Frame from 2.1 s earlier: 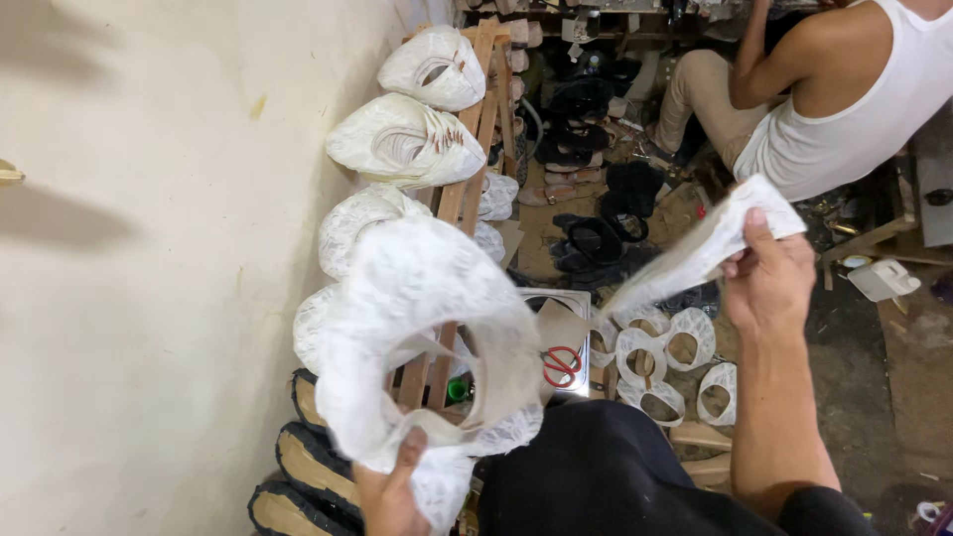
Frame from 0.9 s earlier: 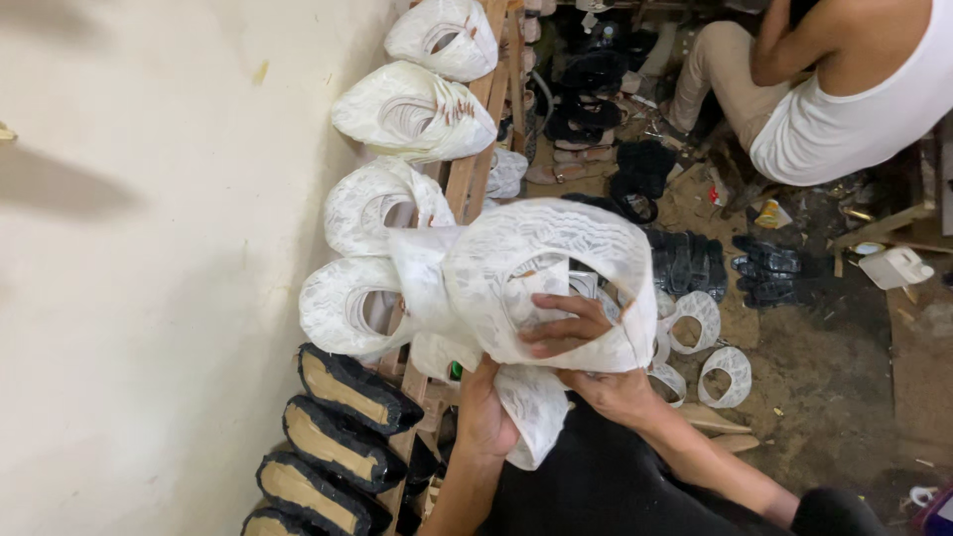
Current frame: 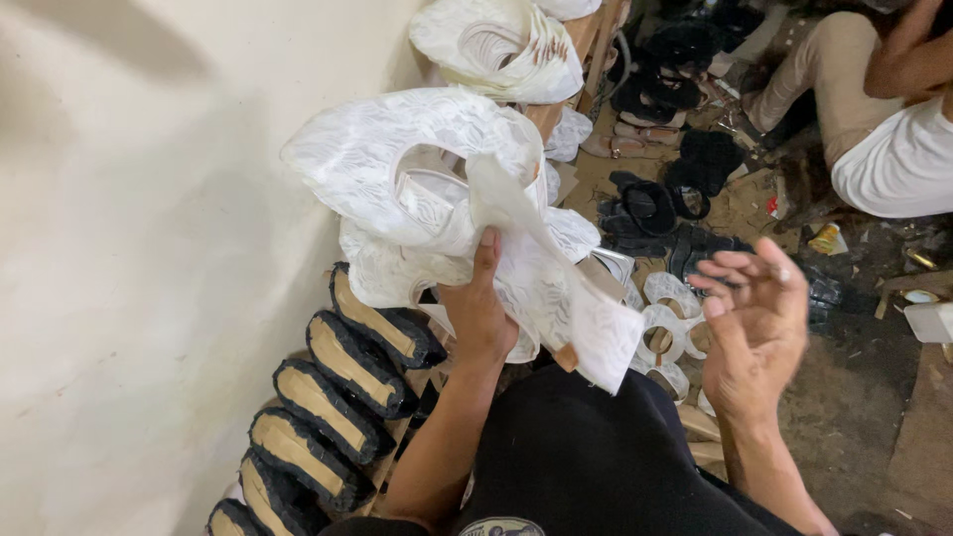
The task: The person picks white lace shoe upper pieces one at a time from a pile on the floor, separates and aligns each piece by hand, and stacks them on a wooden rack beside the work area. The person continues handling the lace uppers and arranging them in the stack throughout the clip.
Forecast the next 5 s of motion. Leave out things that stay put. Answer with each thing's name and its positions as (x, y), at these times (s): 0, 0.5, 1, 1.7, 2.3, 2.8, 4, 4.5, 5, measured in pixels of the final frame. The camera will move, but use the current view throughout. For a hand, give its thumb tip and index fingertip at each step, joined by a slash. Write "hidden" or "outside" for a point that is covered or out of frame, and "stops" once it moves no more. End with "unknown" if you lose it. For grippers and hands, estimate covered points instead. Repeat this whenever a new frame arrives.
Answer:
white lace shoe upper: (551, 283) (557, 180) (513, 161) (643, 58) (571, 17) (557, 14) (430, 138) (438, 141) (438, 141)
white lace shoe upper: (410, 164) (371, 183) (314, 204) (196, 362) (212, 390) (224, 385) (233, 369) (262, 334) (392, 222)
white lace shoe upper: (410, 275) (411, 290) (384, 301) (384, 374) (387, 389) (388, 384) (388, 377) (399, 367) (286, 330)
left hand: (495, 239)/(476, 216) (458, 240)/(454, 219) (401, 257)/(410, 228) (334, 369)/(315, 354) (352, 386)/(327, 368) (358, 381)/(326, 368) (359, 372)/(330, 359) (376, 354)/(353, 331) (450, 329)/(428, 297)
right hand: (704, 303)/(753, 249) (586, 308)/(571, 286) (568, 277)/(552, 261) (617, 113)/(615, 87) (525, 70)/(516, 45) (500, 63)/(486, 50) (474, 172)/(475, 160) (458, 160)/(438, 136) (506, 265)/(492, 256)

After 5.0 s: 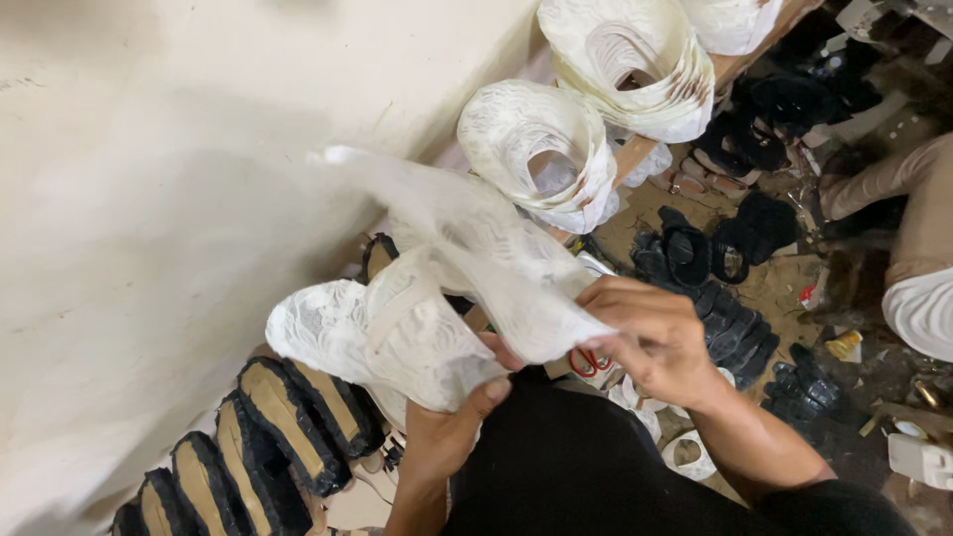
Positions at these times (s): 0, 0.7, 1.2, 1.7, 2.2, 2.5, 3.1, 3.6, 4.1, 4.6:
white lace shoe upper: (529, 141) (529, 141) (529, 141) (529, 141) (529, 146) (532, 139) (559, 70) outside outside (891, 15)
white lace shoe upper: (476, 246) (613, 212) (475, 317) (333, 345) (355, 320) (340, 319) (361, 298) (349, 301) (366, 284) (366, 284)
white lace shoe upper: (424, 335) (467, 319) (390, 359) (279, 426) (297, 408) (292, 413) (293, 385) (283, 391) (297, 376) (296, 378)
white lace shoe upper: (328, 328) (370, 321) (325, 367) (216, 466) (228, 443) (220, 447) (228, 416) (223, 428) (239, 403) (240, 403)
left hand: (502, 383)/(488, 338) (501, 360)/(488, 303) (472, 367)/(451, 326) (368, 425)/(331, 379) (385, 401)/(346, 358) (375, 402)/(338, 363) (383, 384)/(351, 341) (371, 393)/(332, 351) (381, 380)/(345, 332) (384, 380)/(348, 334)
right hand: (587, 339)/(576, 325) (633, 380)/(620, 355) (568, 402)/(565, 384) (596, 221)/(593, 182) (565, 196)/(551, 180) (560, 147)/(557, 137) (633, 125)/(628, 117) outside outside (860, 28)/outside

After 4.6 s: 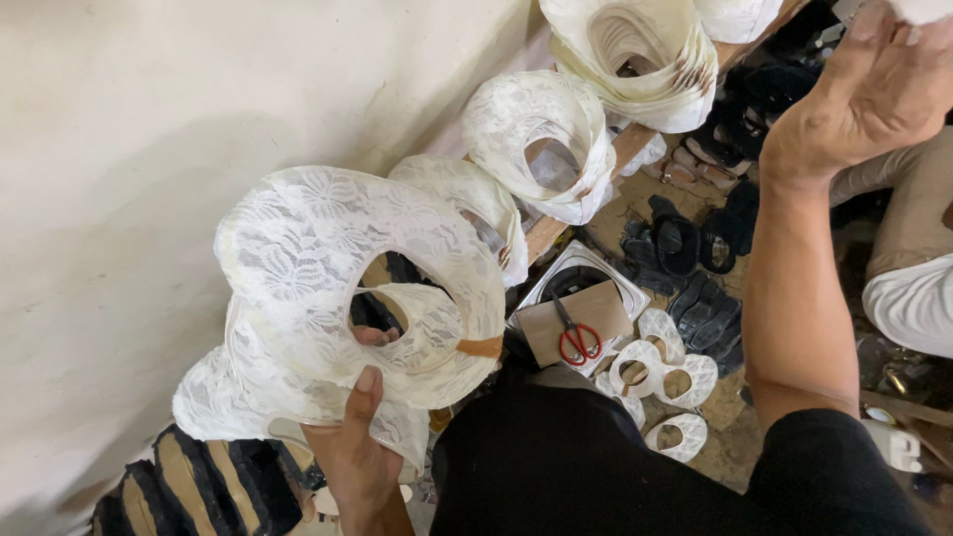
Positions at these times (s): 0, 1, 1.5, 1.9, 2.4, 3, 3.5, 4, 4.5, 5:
white lace shoe upper: (908, 9) (558, 66) (538, 144) stops
white lace shoe upper: (360, 280) (366, 284) (384, 271) (414, 256) (486, 118) (616, 11) (643, 30) stops
white lace shoe upper: (286, 375) (294, 387) (299, 391) (316, 373) (331, 354) (361, 357) (589, 319) (698, 350) (683, 335) (630, 311)
white lace shoe upper: (226, 402) (230, 408) (235, 395) (251, 384) (223, 418) (236, 407) (454, 293) (418, 334) (436, 376) (444, 362)
left hand: (377, 377)/(339, 329) (381, 380)/(341, 333) (390, 372)/(364, 330) (407, 364)/(380, 319) (330, 370)/(326, 324) (341, 392)/(346, 343) (494, 340)/(510, 310) (515, 380)/(506, 320) (559, 417)/(530, 362) (514, 384)/(510, 336)
right hand: (877, 21)/outside (593, 146)/(575, 134) (578, 257)/(567, 229) (515, 395)/(494, 355) (595, 251)/(573, 241) (621, 90)/(625, 55) (644, 342)/(643, 321) (752, 386)/(749, 376) (774, 420)/(878, 380) (577, 445)/(601, 410)

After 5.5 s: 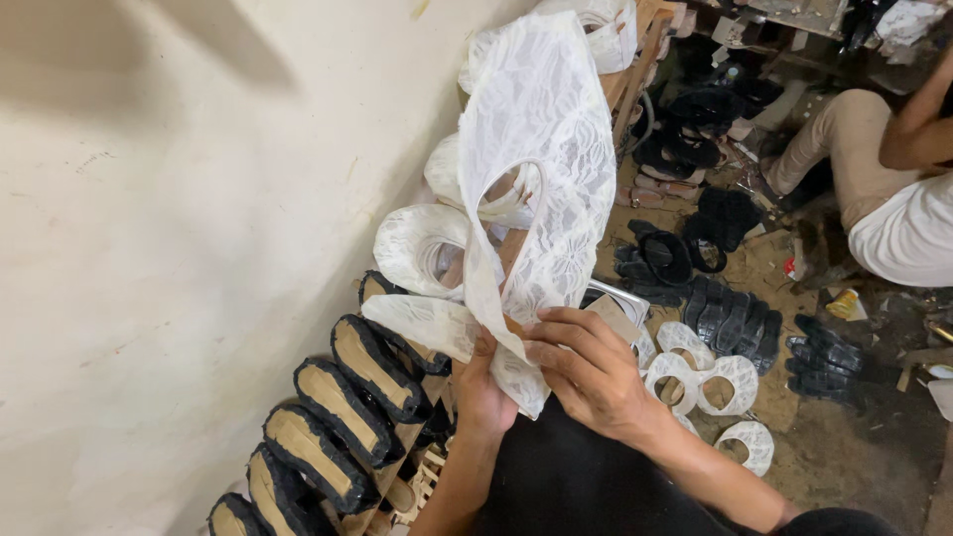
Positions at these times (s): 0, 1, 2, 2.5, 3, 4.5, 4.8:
white lace shoe upper: (536, 179) outside (589, 14) stops
white lace shoe upper: (439, 331) (441, 303) (456, 241) (477, 93) (479, 159) (481, 165) (469, 143)
left hand: (481, 332)/(498, 305) (442, 351)/(448, 334) (431, 282)/(454, 274) (496, 288)/(470, 256) (493, 294)/(470, 265) (512, 324)/(505, 298) (511, 236)/(497, 204)
right hand: (541, 362)/(534, 344) outside (543, 329)/(530, 290) (516, 211)/(502, 196) (497, 199)/(486, 168) (513, 166)/(501, 163) (498, 148)/(495, 133)

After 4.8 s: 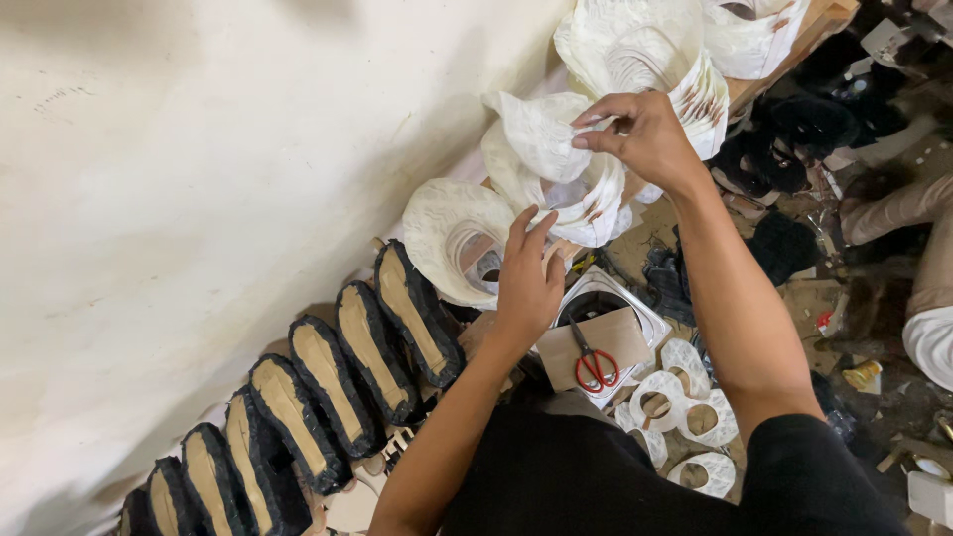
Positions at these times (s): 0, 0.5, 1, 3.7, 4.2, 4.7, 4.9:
white lace shoe upper: (543, 134) (640, 66) (793, 65) hidden hidden hidden hidden
left hand: (560, 259)/(556, 219) (560, 242)/(547, 196) (593, 238)/(584, 208) outside (481, 519)/(507, 501) (490, 513)/(508, 493) (486, 513)/(503, 491)
right hand: (577, 150)/(578, 130) (673, 102)/(695, 91) (820, 86)/(858, 86) (574, 483)/(571, 469) (585, 468)/(582, 457) (571, 414)/(567, 405) (557, 369)/(560, 360)

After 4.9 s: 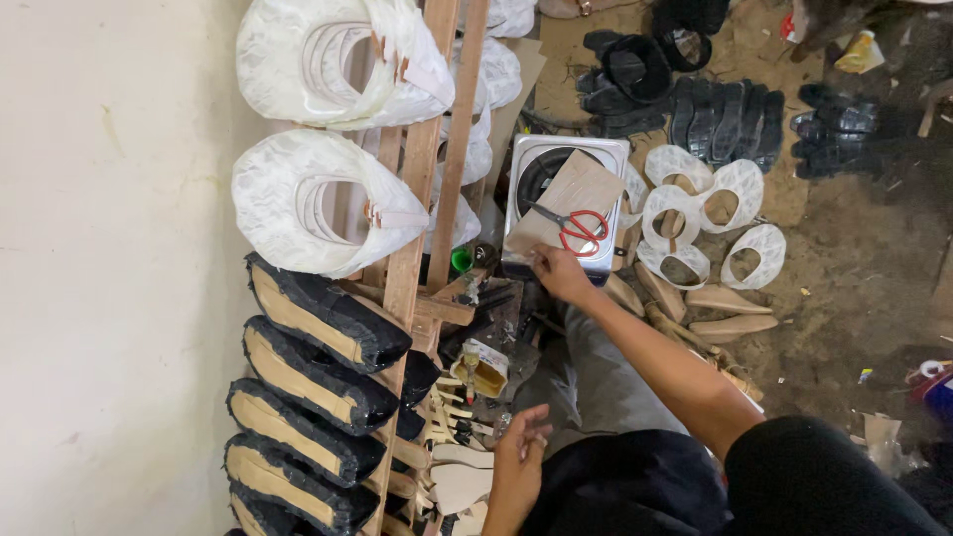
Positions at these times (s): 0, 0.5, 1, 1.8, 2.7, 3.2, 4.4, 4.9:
white lace shoe upper: hidden hidden hidden (556, 321) (561, 356) (543, 310) hidden (563, 352)
white lace shoe upper: hidden hidden hidden hidden (474, 191) (557, 287) hidden (578, 345)
left hand: (540, 439)/(545, 409) (540, 444)/(539, 420) (547, 363)/(549, 346) (554, 352)/(558, 348) (569, 388)/(572, 382) (527, 331)/(540, 322) unknown
right hand: (531, 261)/(529, 251) (480, 204)/(479, 178) (483, 131)/(470, 117) (515, 223)/(508, 195) (477, 223)/(474, 214) (569, 312)/(571, 322) (424, 151)/(403, 147) (518, 178)/(514, 180)

